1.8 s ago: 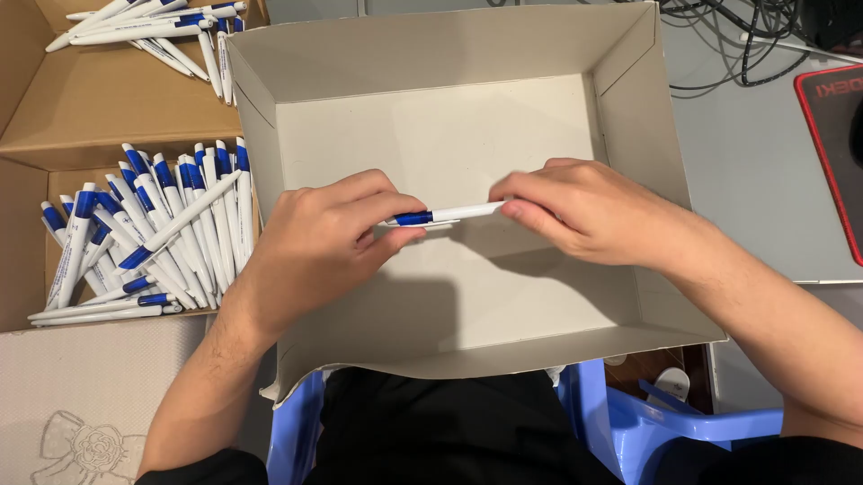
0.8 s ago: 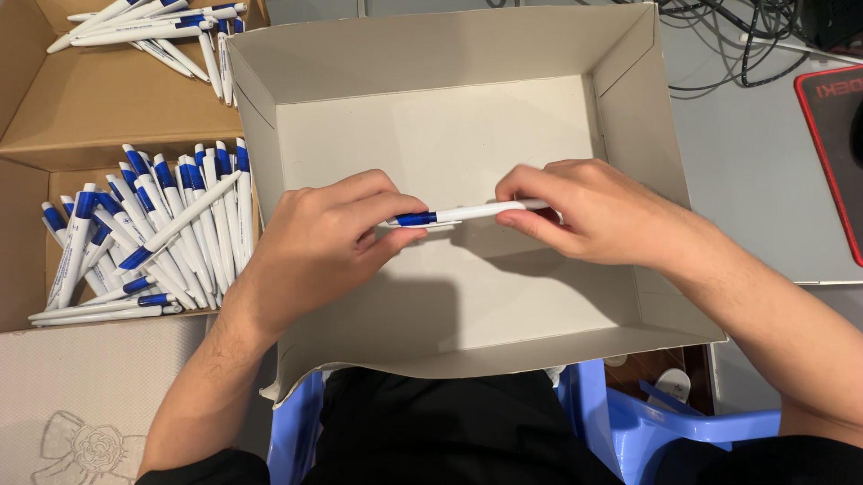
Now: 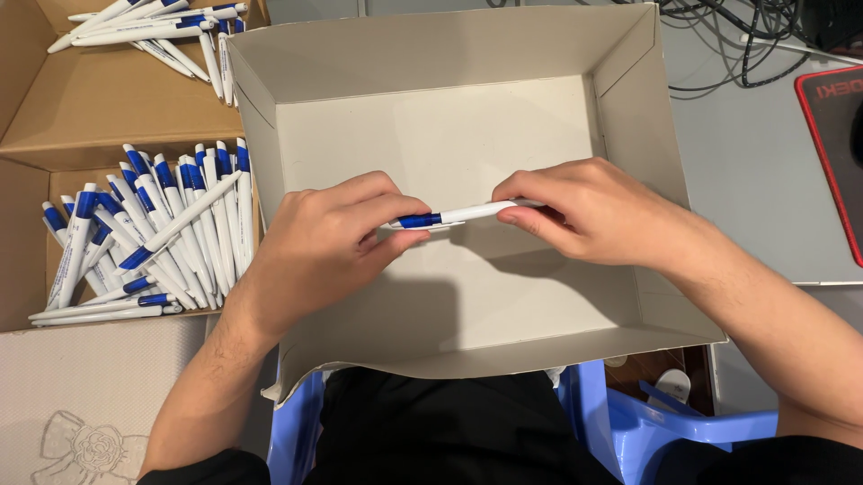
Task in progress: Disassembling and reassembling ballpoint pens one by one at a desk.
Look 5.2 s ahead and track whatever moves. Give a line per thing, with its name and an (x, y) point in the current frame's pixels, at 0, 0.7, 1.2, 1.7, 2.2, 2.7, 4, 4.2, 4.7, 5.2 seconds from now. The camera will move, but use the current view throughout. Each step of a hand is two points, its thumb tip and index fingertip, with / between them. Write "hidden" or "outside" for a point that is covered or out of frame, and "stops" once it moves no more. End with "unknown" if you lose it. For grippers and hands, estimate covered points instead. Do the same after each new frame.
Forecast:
white pen barrel: (492, 210) (503, 196) (501, 200) (496, 229) (488, 235) (487, 240) (527, 212) (529, 207) (544, 152) (535, 97)
blue pen top with clip: (419, 221) (427, 204) (412, 197) (414, 209) (423, 239) (425, 247) (342, 251) (315, 252) (281, 251) (288, 251)
thin white ink refill: hidden hidden hidden hidden hidden hidden (429, 224) (400, 222) (373, 218) (374, 219)
left hand: (423, 230)/(421, 218) (410, 210)/(418, 210) (393, 211)/(421, 192) (412, 224)/(409, 210) (419, 250)/(427, 238) (411, 247)/(424, 242) (352, 242)/(352, 236) (326, 240)/(320, 242) (289, 234)/(283, 237) (295, 235)/(294, 233)
right hand: (508, 218)/(501, 211) (513, 208)/(513, 192) (509, 212)/(508, 203) (505, 234)/(502, 235) (500, 242)/(491, 234) (498, 246)/(487, 239) (533, 225)/(526, 211) (538, 219)/(534, 207) (547, 162)/(540, 152) (605, 88)/(590, 110)

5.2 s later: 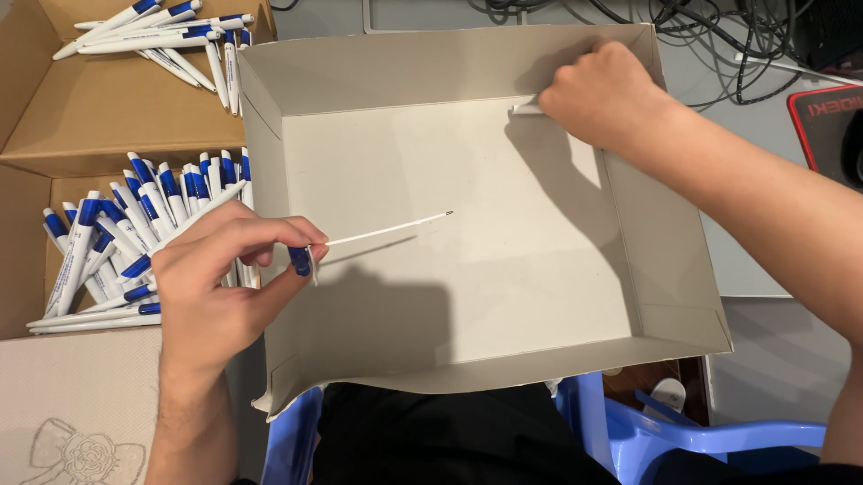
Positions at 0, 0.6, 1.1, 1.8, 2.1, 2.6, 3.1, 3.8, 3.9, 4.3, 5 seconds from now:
blue pen top with clip: (301, 260) (314, 261) (315, 255) (300, 243) (322, 235) (329, 233) (329, 230) (400, 233) (420, 249) (423, 234) (426, 239)
thin white ink refill: (386, 229) (388, 238) (390, 229) (399, 185) (353, 148) (316, 136) (307, 122) (326, 125) stops
left hand: (307, 244)/(307, 242) (320, 245)/(317, 248) (319, 241)/(321, 242) (332, 243)/(311, 232) (342, 245)/(328, 230) (345, 246)/(334, 229) (347, 243)/(335, 228) (359, 238)/(375, 238) (354, 250)/(407, 232) (398, 279)/(446, 256) (427, 245)/(445, 224)
right hand: (607, 102)/(592, 123) (531, 123)/(567, 120) (451, 212)/(429, 199) (424, 182)/(429, 187) (390, 135)/(387, 141) (352, 125)/(348, 128) (316, 125)/(346, 126) (429, 233)/(387, 216) (437, 251)/(396, 239) (438, 267)/(427, 277) (434, 257)/(412, 256)

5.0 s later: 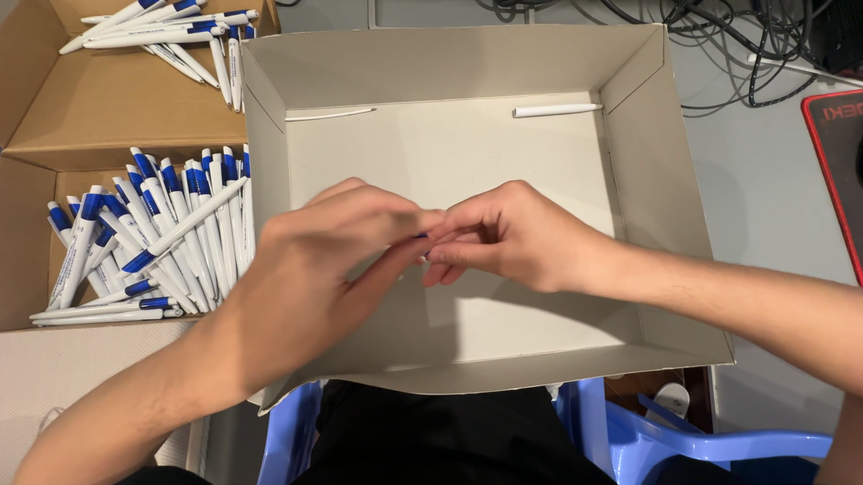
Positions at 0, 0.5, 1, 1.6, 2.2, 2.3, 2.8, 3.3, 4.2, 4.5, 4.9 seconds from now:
white pen barrel: (556, 109) (556, 109) (556, 109) (547, 113) (470, 197) (459, 209) (475, 201) (547, 113) stops
blue pen top with clip: (422, 238) (377, 292) (351, 307) (317, 326) stops
small metal spring: hidden hidden hidden hidden hidden hidden (432, 217) (431, 151) hidden hidden (438, 144)
left hand: (424, 244)/(443, 223) (311, 288)/(356, 306) (328, 297)/(322, 318) (370, 279)/(349, 275) (432, 230)/(441, 171) (446, 236)/(451, 216) (420, 217)/(431, 229) (418, 148)/(397, 152) (400, 122)/(418, 131) (408, 128)/(414, 139) (393, 155)/(386, 166)
right hand: (433, 257)/(410, 255) (566, 265)/(571, 283) (605, 307)/(598, 302) (587, 105)/(573, 113) (499, 189)/(487, 168) (497, 189)/(485, 179) (509, 188)/(501, 169) (626, 115)/(595, 118) (554, 128)/(562, 136) (554, 135)/(561, 132) (549, 148)/(554, 147)

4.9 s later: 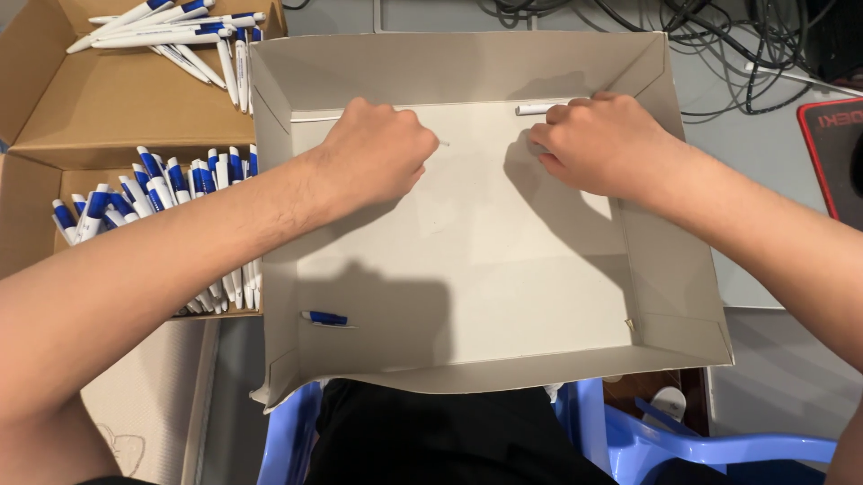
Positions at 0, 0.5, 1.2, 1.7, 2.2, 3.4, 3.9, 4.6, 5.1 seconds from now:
small metal spring: (444, 143) (446, 217) (450, 340) stops
white pen barrel: (203, 215) (203, 215) (203, 215) (203, 215) (215, 210) (470, 206) (487, 153) (493, 169) (496, 175)
blue pen top with clip: (143, 260) (143, 260) (143, 260) (143, 260) hidden hidden (420, 154) (424, 174) (432, 183)
left hand: (397, 154)/(390, 166) (415, 174)/(411, 172) (409, 192)/(410, 192) (180, 207)/(166, 200) (207, 241)/(179, 229) (425, 220)/(435, 198) (423, 168)/(425, 151) (429, 183)/(429, 162) (431, 188)/(417, 210)
right hand: (550, 150)/(554, 149) (537, 169)/(539, 158) (539, 187)/(532, 165) (514, 321)/(512, 309) (492, 337)/(511, 341) (493, 216)/(485, 143) (519, 159)/(510, 170) (525, 168)/(515, 183) (529, 169)/(527, 185)

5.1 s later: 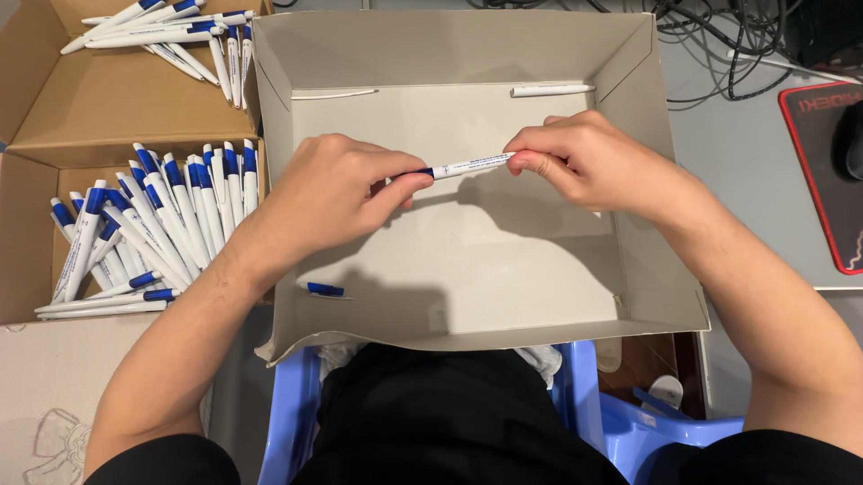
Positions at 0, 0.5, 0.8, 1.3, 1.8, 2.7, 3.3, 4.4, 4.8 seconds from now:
white pen barrel: (483, 163) (485, 170) (492, 165) (488, 188) (492, 199) (486, 197) (487, 199) stops
blue pen top with clip: (422, 174) (420, 175) (421, 177) (414, 195) (416, 209) stops
left hand: (421, 178)/(408, 200) (428, 184)/(432, 176) (429, 186)/(431, 182) (424, 205)/(427, 191) (421, 217)/(430, 208) (418, 214)/(424, 213) (417, 215)/(424, 217) stops
right hand: (516, 158)/(515, 174) (510, 170)/(516, 183) (508, 174)/(517, 165) (518, 196)/(519, 203) (516, 213)/(514, 210) (524, 191)/(518, 205) (524, 190)/(522, 213) (524, 195)/(519, 218) (510, 222)/(528, 197)

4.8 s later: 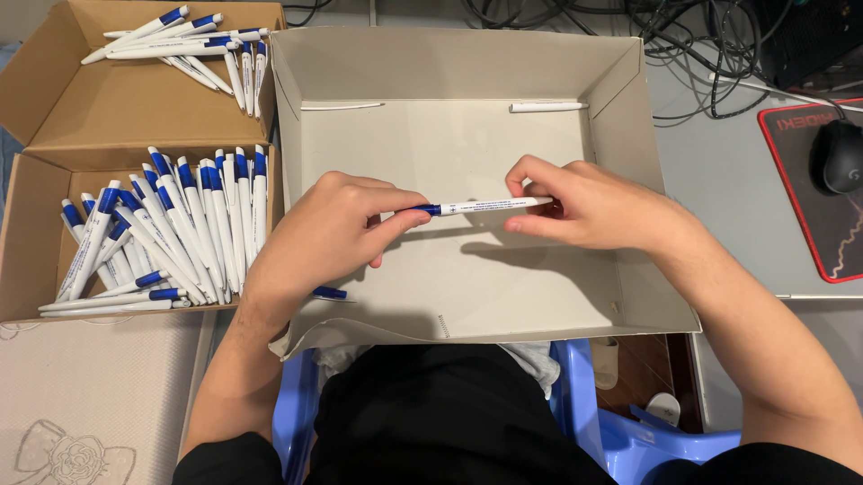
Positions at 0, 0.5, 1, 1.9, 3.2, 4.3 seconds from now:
white pen barrel: (494, 205) (495, 207) (496, 207) (502, 206) (518, 184) (515, 217)
blue pen top with clip: (425, 210) (427, 210) (426, 213) (424, 211) (405, 170) (401, 204)
left hand: (423, 217)/(427, 223) (418, 219)/(437, 209) (419, 219)/(436, 212) (411, 218)/(429, 212) (398, 178)/(392, 170) (387, 209)/(395, 199)
right hand: (510, 227)/(526, 204) (513, 222)/(520, 210) (513, 213)/(514, 216) (516, 214)/(512, 213) (520, 190)/(520, 201) (526, 222)/(527, 213)

